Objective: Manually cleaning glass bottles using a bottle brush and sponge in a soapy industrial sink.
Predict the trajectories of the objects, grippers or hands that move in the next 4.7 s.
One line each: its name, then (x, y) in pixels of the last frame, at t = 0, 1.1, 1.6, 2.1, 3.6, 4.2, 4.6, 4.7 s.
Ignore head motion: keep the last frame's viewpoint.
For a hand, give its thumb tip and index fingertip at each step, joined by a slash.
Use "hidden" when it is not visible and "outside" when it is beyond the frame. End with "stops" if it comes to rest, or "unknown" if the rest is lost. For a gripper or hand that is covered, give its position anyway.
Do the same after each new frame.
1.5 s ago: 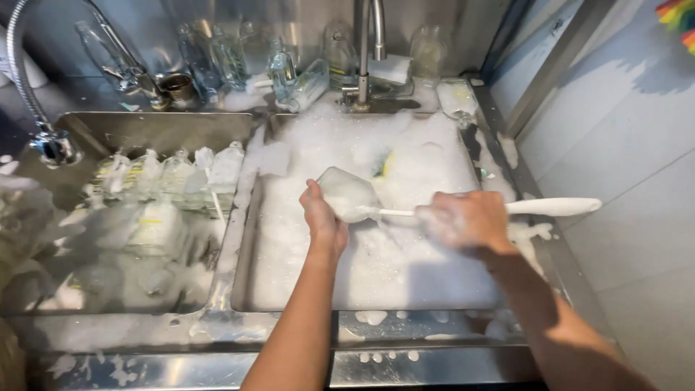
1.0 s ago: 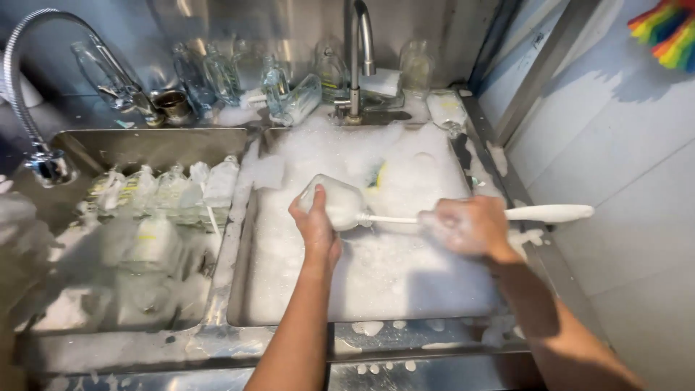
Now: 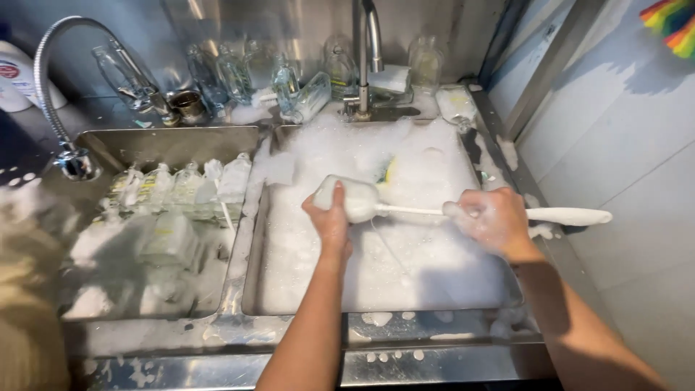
long white bottle brush: (527, 215) (495, 219) (499, 220) (486, 224) (504, 222) (516, 219) (527, 213) (526, 218)
left hand: (340, 181)/(316, 192) (355, 186)/(330, 194) (347, 185)/(327, 194) (335, 186)/(317, 193) (344, 188)/(331, 192) (323, 185)/(306, 192) (338, 187)/(323, 191) (337, 189)/(320, 192)
right hand: (451, 210)/(462, 214) (410, 229)/(429, 229) (411, 234)/(424, 230) (398, 238)/(407, 228) (418, 237)/(421, 222) (437, 222)/(438, 209) (439, 221)/(445, 214) (450, 225)/(454, 214)

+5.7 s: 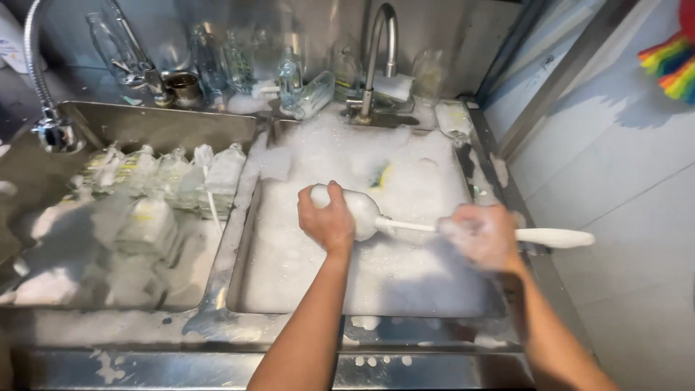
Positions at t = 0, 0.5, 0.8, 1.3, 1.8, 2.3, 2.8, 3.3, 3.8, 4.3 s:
clear glass bottle with yellow print: (351, 211) (343, 209) (343, 209) (344, 208) (360, 208) (371, 214) (367, 207) (383, 195) stops
long white bottle brush: (519, 235) (544, 226) (535, 227) (538, 223) (524, 226) (512, 230) (549, 227) (526, 251) stops
left hand: (330, 184)/(318, 188) (321, 185)/(311, 188) (321, 183)/(312, 187) (323, 179)/(310, 189) (351, 173)/(332, 186) (357, 183)/(344, 192) (355, 180)/(337, 186) (360, 181)/(350, 190) stops
right hand: (444, 228)/(449, 229) (465, 220)/(474, 222) (458, 223)/(469, 226) (460, 236)/(478, 232) (441, 246)/(458, 241) (426, 244)/(442, 240) (467, 236)/(479, 232) (457, 217)/(454, 215) (449, 211)/(449, 214) (453, 217)/(452, 214)

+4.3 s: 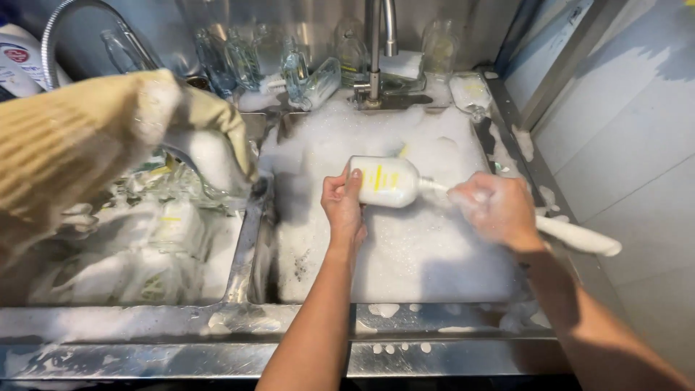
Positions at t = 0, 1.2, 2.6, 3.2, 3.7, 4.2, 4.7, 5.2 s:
clear glass bottle with yellow print: (386, 181) (366, 202) (373, 206) (372, 197) (366, 195) (356, 190) (370, 192) (372, 187)
long white bottle brush: (538, 224) (564, 208) (565, 210) (520, 211) (578, 228) (536, 222) (524, 236) (532, 238)
left hand: (358, 170)/(352, 179) (338, 169)/(344, 187) (358, 177)/(344, 194) (349, 165)/(338, 186) (353, 168)/(333, 190) (349, 170)/(321, 186) (372, 171)/(337, 177) (388, 176)/(338, 175)
right hand: (460, 198)/(459, 195) (475, 208)/(492, 220) (471, 216)/(487, 216) (434, 231)/(441, 221) (469, 208)/(497, 231) (443, 222)/(447, 212) (429, 227)/(437, 234) (436, 233)/(441, 225)

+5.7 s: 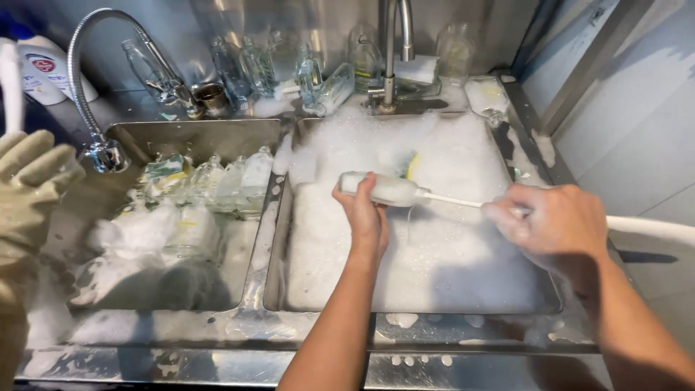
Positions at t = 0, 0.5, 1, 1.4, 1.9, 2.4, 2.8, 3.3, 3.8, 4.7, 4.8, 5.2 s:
clear glass bottle with yellow print: (381, 189) (374, 196) (376, 197) (376, 192) (362, 194) (384, 199) (381, 200) (378, 200) (396, 202) (381, 197) (399, 200) (397, 204)
long white bottle brush: (606, 223) (575, 222) (565, 220) (573, 215) (581, 220) (579, 222) (599, 209) (599, 221) (586, 230) (619, 220) (583, 230) (584, 229)
left hand: (373, 172)/(346, 175) (350, 174)/(338, 183) (328, 179)/(346, 181) (321, 178)/(344, 177) (305, 185)/(336, 174) (362, 172)/(356, 184) (347, 168)/(352, 186) (350, 167)/(347, 187) (371, 171)/(364, 189) (345, 172)/(342, 203) (370, 171)/(361, 199) (359, 177)/(361, 205)
right hand: (492, 208)/(511, 216) (470, 229)/(483, 235) (461, 240)/(472, 238) (471, 231)/(487, 227) (482, 244)/(494, 227) (471, 248)/(483, 234) (493, 225)/(507, 222) (494, 242)/(503, 225) (484, 250)/(482, 233) (520, 226)/(519, 219) (508, 238)/(494, 220) (480, 238)/(476, 236)

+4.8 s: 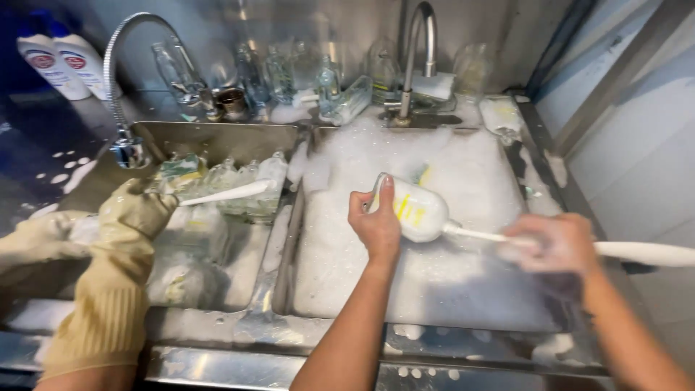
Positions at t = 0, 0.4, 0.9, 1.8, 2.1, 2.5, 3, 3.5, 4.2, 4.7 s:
clear glass bottle with yellow print: (413, 210) (411, 214) (420, 205) (395, 286) (411, 255) (419, 221) (404, 214) (390, 214) (388, 210) (404, 215)
long white bottle brush: (595, 249) (597, 247) (599, 253) (563, 246) (606, 251) (588, 250) (632, 241) (601, 243) (555, 265) (557, 255)
left hand: (386, 180)/(375, 207) (375, 185)/(376, 213) (384, 184)/(384, 207) (377, 193)/(384, 209) (365, 193)/(367, 204) (408, 182)/(397, 200) (378, 180)/(380, 192) (373, 192)/(355, 200) (373, 174)/(363, 195) (386, 186)/(378, 207)
right hand: (519, 253)/(506, 235) (492, 251)/(488, 249) (493, 237)/(488, 234) (476, 266)/(477, 271) (505, 239)/(517, 253) (484, 236)/(492, 241) (532, 232)/(537, 235) (495, 253)/(500, 239) (464, 257)/(458, 235) (464, 253)/(462, 249)

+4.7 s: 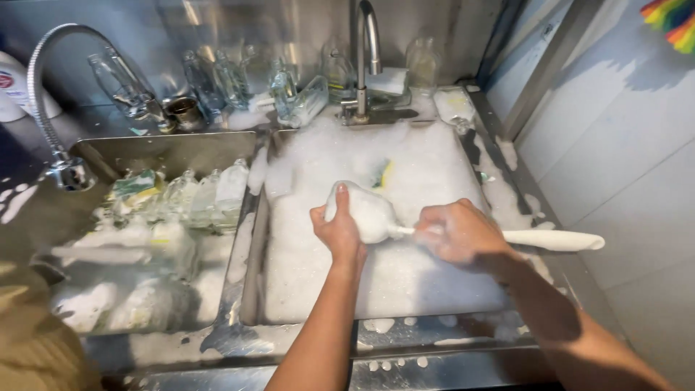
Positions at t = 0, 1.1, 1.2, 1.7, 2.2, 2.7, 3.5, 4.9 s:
clear glass bottle with yellow print: (364, 213) (364, 201) (360, 211) (330, 192) (294, 209) (297, 215) (340, 169) (360, 196)
long white bottle brush: (506, 237) (573, 244) (525, 244) (474, 268) (473, 262) (490, 271) (410, 271) hidden
yellow and green sponge: (382, 175) (382, 175) (382, 175) (382, 175) (382, 175) (382, 175) (382, 175) (373, 215)
left hand: (343, 186)/(338, 207) (333, 191)/(331, 209) (338, 187)/(332, 203) (331, 192)/(347, 181) (339, 201)/(339, 209) (310, 202)/(322, 206) (366, 188)/(353, 189) (342, 178)/(349, 182)
right hand: (423, 244)/(421, 240) (472, 219)/(468, 218) (435, 249)/(427, 235) (387, 234)/(391, 234) (391, 248)/(397, 255) (403, 264)/(417, 267) (401, 231)/(398, 218) (371, 222)/(378, 210)

